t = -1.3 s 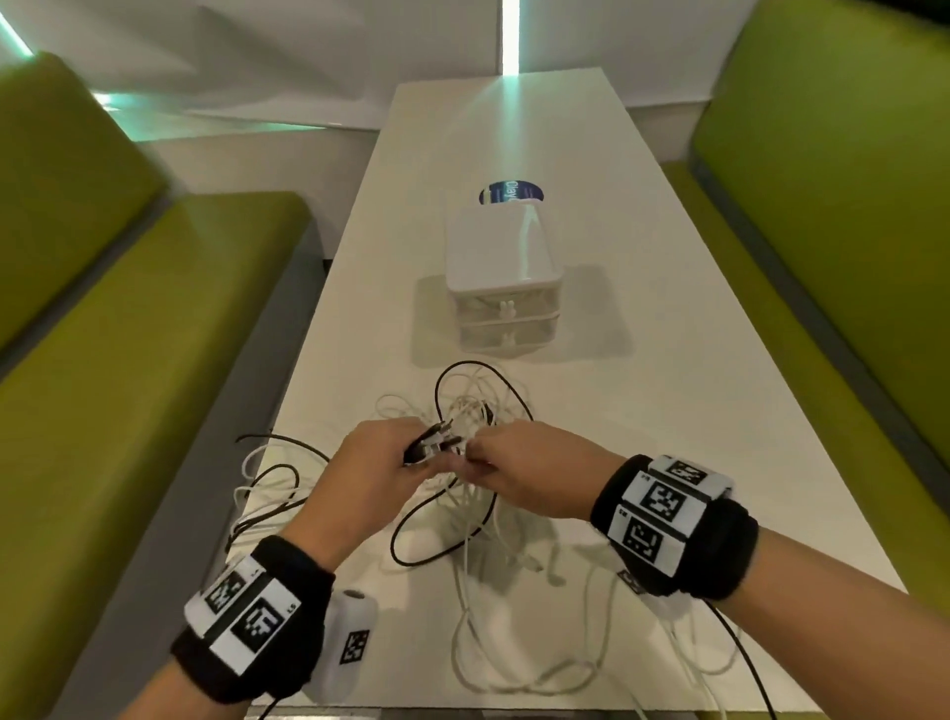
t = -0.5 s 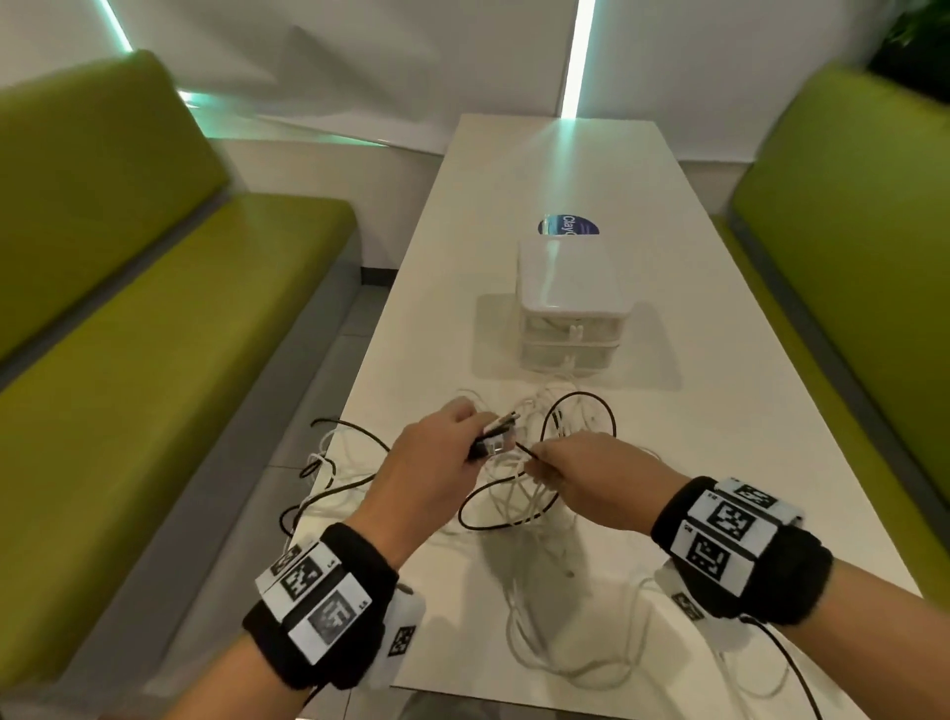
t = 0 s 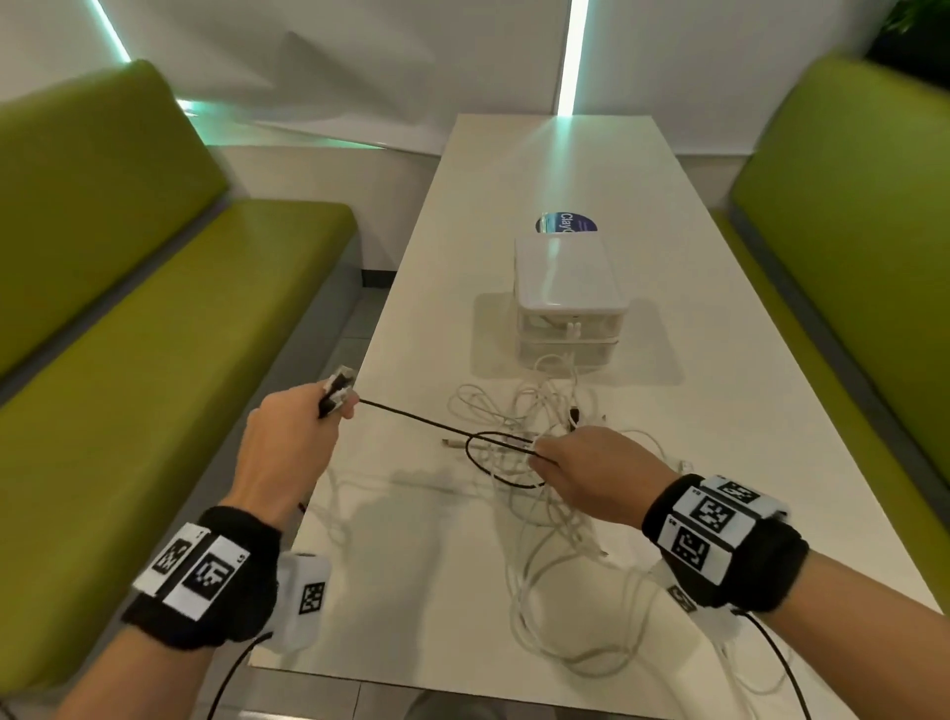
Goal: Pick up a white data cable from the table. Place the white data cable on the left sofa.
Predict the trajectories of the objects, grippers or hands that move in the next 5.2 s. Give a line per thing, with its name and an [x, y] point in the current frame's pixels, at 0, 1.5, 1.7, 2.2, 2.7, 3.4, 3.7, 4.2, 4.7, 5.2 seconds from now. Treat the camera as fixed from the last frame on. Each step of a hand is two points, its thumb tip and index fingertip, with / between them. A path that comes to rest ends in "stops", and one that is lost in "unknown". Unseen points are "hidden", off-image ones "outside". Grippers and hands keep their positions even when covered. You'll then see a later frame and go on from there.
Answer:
bundle of black and white cables: [335, 393] [474, 387] [465, 423] [462, 435] [447, 421] [420, 383] [420, 383] [371, 360] [378, 365] [296, 345]
black data cable: [490, 450] [536, 460] [531, 462] [541, 463] [512, 439] [483, 420] [477, 422] [492, 398] [472, 394] [452, 365]
white data cable: [572, 601] [572, 601] [572, 601] [597, 608] [534, 518] [515, 505] [515, 505] [512, 502] [518, 589] [518, 589]
left hand: [341, 395]/[348, 422] [481, 381]/[486, 402] [474, 419]/[472, 439] [465, 433]/[472, 457] [478, 415]/[443, 448] [463, 379]/[462, 393] [463, 388]/[456, 395] [413, 352]/[416, 369] [423, 353]/[427, 369] [333, 325]/[347, 344]
right hand: [529, 454]/[545, 469] [497, 389]/[507, 401] [548, 432]/[566, 436] [637, 569]/[612, 571] [568, 487]/[546, 445] [491, 417]/[498, 411] [486, 395]/[494, 395] [530, 363]/[537, 375] [492, 409]/[498, 387] [521, 386]/[544, 409]

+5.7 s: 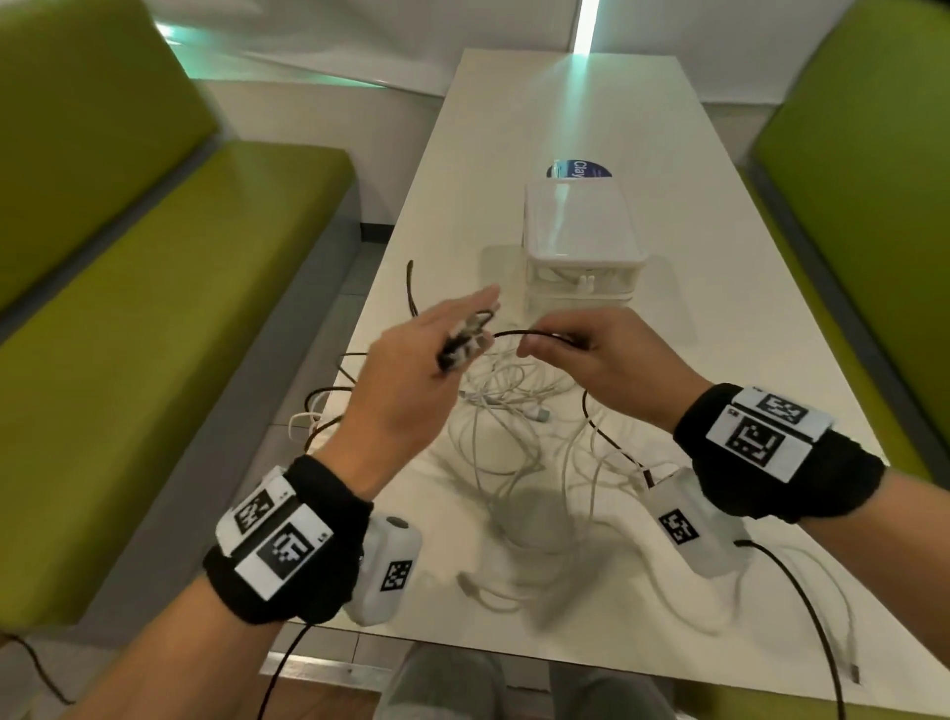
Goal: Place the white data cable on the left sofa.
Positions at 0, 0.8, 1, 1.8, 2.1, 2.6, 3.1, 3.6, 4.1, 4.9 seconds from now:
bundle of black and white cables: [463, 343] [218, 267] [146, 264] [177, 307] [233, 304] [386, 355] [404, 386] [404, 393] [408, 383] [415, 410]
black data cable: [557, 341] [391, 297] [332, 288] hidden hidden hidden hidden hidden hidden hidden
white data cable: [527, 542] [527, 542] [527, 542] [527, 542] [488, 498] [476, 454] [477, 491] [478, 488] [477, 479] [480, 489]
left hand: [472, 335]/[492, 292] [244, 260]/[268, 292] [173, 253]/[200, 276] [199, 296]/[231, 308] [257, 285]/[299, 314] [419, 353]/[392, 409] [429, 388]/[429, 418] [431, 389]/[403, 429] [428, 398]/[399, 433] [443, 426]/[428, 436]
right hand: [527, 336]/[527, 356] [468, 337]/[479, 354] [419, 347]/[405, 344] [410, 493]/[431, 487] [472, 573]/[506, 567] [410, 348]/[435, 363] [383, 369]/[372, 372] [399, 366]/[382, 361] [396, 402]/[400, 346] [404, 419]/[407, 415]

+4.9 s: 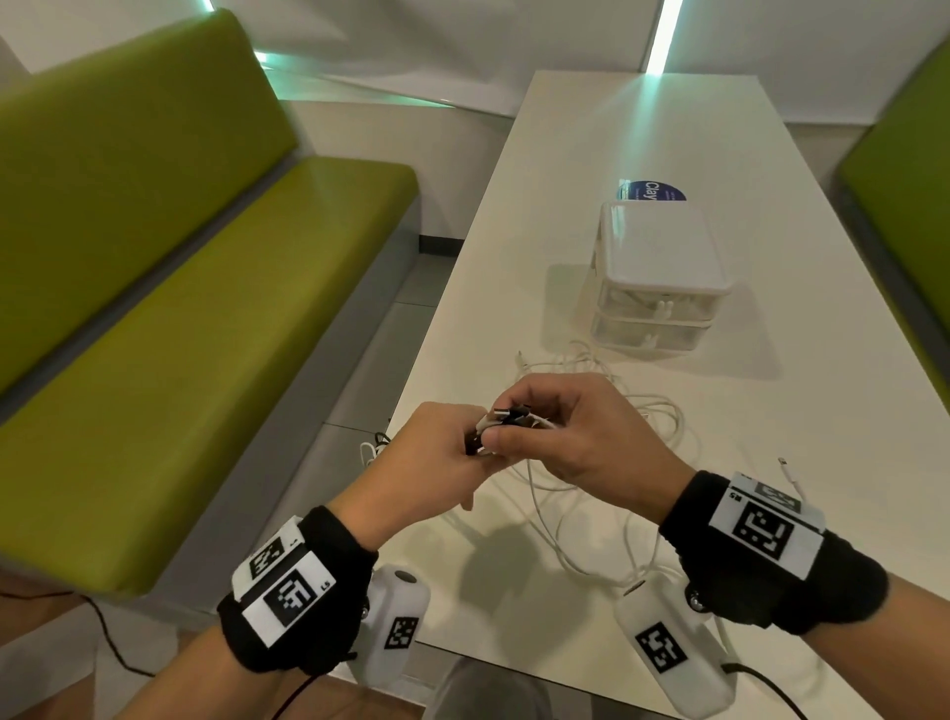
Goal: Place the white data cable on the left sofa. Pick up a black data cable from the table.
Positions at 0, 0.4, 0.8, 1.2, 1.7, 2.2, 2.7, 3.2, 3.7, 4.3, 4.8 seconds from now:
bundle of black and white cables: [494, 428] [497, 423] [456, 375] [453, 383] [466, 397] [472, 393] [471, 404] [370, 360] [412, 380] [557, 447] [510, 401]
white data cable: [549, 512] [552, 513] [550, 497] [553, 512] [557, 518] [553, 518] [557, 535] [478, 444] [528, 417] [513, 401] [555, 426]
left hand: [519, 445]/[500, 453] [498, 430]/[496, 460] [493, 354]/[533, 407] [505, 368]/[529, 403] [514, 389]/[518, 439] [521, 412]/[524, 429] [496, 429]/[497, 441] [420, 337]/[461, 387] [437, 376]/[421, 420] [532, 447]/[553, 436] [493, 408]/[516, 423]
right hand: [487, 436]/[490, 433] [487, 436]/[490, 424] [528, 363]/[539, 380] [494, 407]/[461, 410] [480, 431]/[448, 362] [479, 411]/[480, 321] [453, 418]/[444, 341] [480, 445]/[494, 464] [575, 442]/[592, 472] [572, 451]/[571, 457] [566, 435]/[580, 449]

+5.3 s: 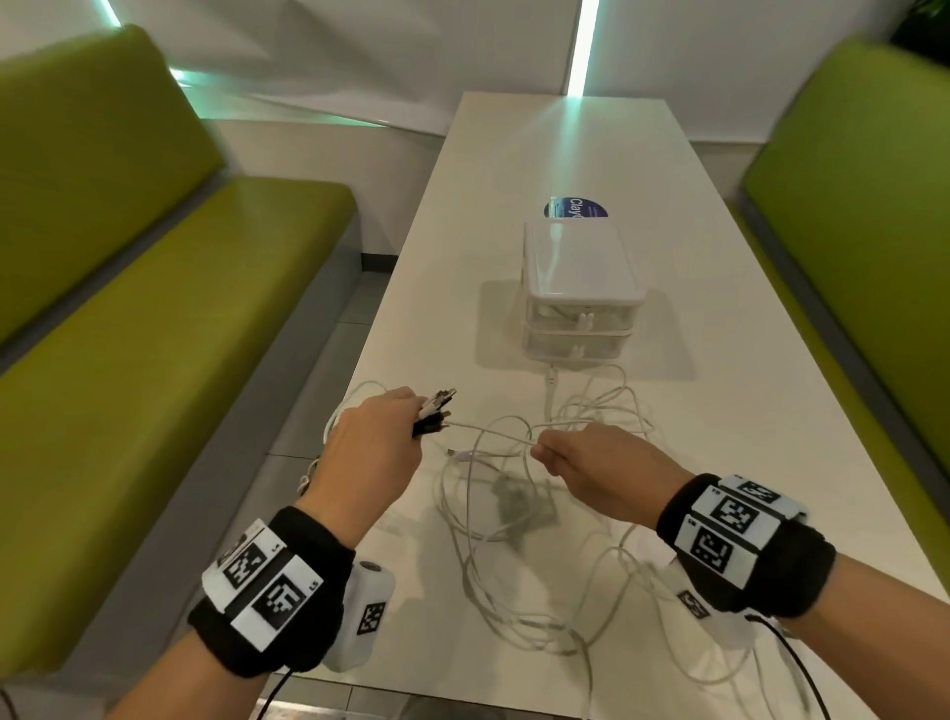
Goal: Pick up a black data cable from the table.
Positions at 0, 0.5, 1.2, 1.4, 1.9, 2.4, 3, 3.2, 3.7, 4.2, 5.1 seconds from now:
bundle of black and white cables: [432, 416] [475, 419] [511, 443] [513, 452] [394, 380] [304, 361] [139, 357] [186, 374] [410, 442] [473, 468] [452, 416]
white data cable: [497, 435] [526, 433] [492, 381] [466, 396] [481, 400] [429, 368] [250, 373] [280, 396] [320, 413] hidden hidden
long white data cable: [505, 542] [505, 542] [505, 542] [505, 542] [505, 542] [505, 542] [449, 586] [463, 574] [484, 546] [509, 549] [482, 560]
left hand: [412, 421]/[432, 422] [457, 428]/[478, 434] [466, 450]/[526, 384] [488, 452]/[510, 444] [370, 392]/[400, 396] [303, 370]/[325, 373] [139, 373]/[140, 375] [183, 387]/[181, 396] [377, 453]/[405, 450] [464, 479]/[454, 478] [460, 431]/[440, 429]
right hand: [533, 445]/[555, 470] [546, 449]/[568, 467] [545, 441]/[576, 468] [538, 449]/[571, 464] [547, 421]/[587, 446] [534, 426]/[530, 409] [485, 476]/[502, 486] [491, 457]/[509, 474] [509, 442]/[503, 436] [526, 448]/[519, 451] [532, 709]/[553, 652]

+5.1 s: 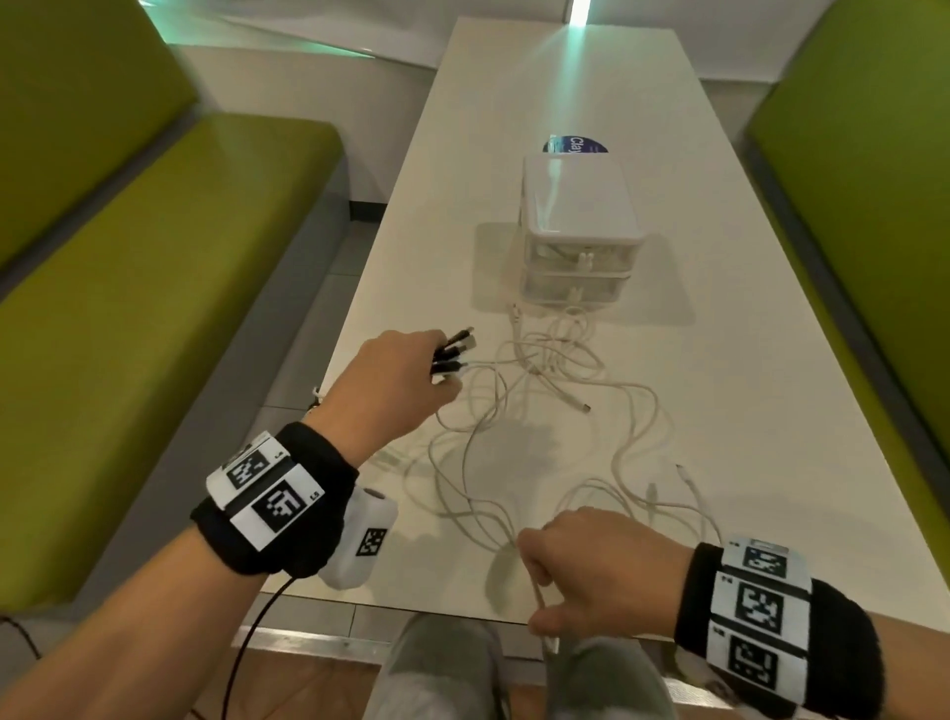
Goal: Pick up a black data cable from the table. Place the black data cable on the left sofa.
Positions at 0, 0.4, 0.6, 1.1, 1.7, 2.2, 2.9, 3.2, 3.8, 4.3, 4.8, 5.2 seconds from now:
bundle of black and white cables: [450, 353] [429, 355] [465, 405] [508, 490] [427, 381] [383, 377] [403, 373] [478, 404] [420, 356] [394, 329] [376, 332] [459, 381]
long white data cable: [482, 482] [518, 460] [544, 449] [554, 425] [469, 374] [411, 396] [433, 407] [495, 378] [484, 321] [452, 313] [433, 319] [482, 367]
left hand: [458, 368]/[438, 366] [459, 377]/[427, 356] [477, 402]/[485, 373] [501, 489]/[513, 481] [469, 372]/[465, 402] [445, 380]/[453, 382] [440, 366]/[462, 395] [504, 412]/[462, 440] [438, 351]/[450, 315] [430, 326]/[420, 362] [393, 325]/[403, 279] [463, 387]/[446, 413]
right hand: [526, 620]/[546, 572] [566, 446]/[560, 447] [588, 395]/[582, 401] [595, 399]/[587, 405] [467, 407]/[446, 394] [433, 440]/[428, 459] [464, 428]/[497, 444] [484, 419]/[509, 430] [487, 351]/[505, 376] [447, 350]/[473, 369] [471, 355]/[505, 380] [470, 386]/[484, 402]

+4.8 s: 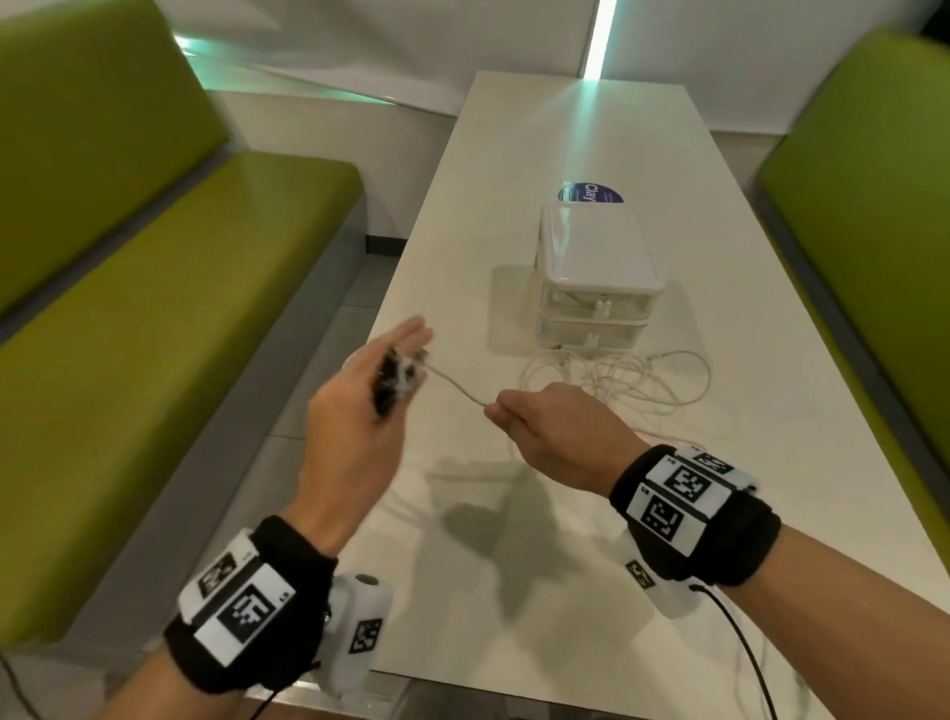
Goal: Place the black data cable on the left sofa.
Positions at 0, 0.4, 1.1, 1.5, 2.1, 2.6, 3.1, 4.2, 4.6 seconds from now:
bundle of black and white cables: [393, 380] [475, 432] [304, 346] [451, 419] [494, 436] [365, 362] [497, 422] [257, 344] [155, 327]
long white data cable: [460, 389] [506, 432] [439, 375] [487, 429] [476, 379] [460, 393] [463, 358] [380, 359] [234, 392]
thin white data cable: [623, 382] [623, 382] [623, 382] [623, 382] [623, 382] [623, 382] [623, 382] [579, 490] [567, 485]
left hand: [410, 374]/[423, 328] [478, 437]/[460, 465] [337, 332]/[360, 339] [431, 427]/[446, 441] [474, 449]/[501, 430] [357, 373]/[357, 389] [474, 430]/[494, 430] [261, 353]/[260, 376] [154, 343]/[156, 353]
right hand: [488, 405]/[522, 431] [486, 437]/[499, 452] [499, 395]/[533, 427] [486, 431]/[512, 454] [515, 437]/[528, 458] [545, 405]/[570, 451] [523, 405]/[549, 451] [528, 420]/[523, 432] [540, 432]/[538, 442]

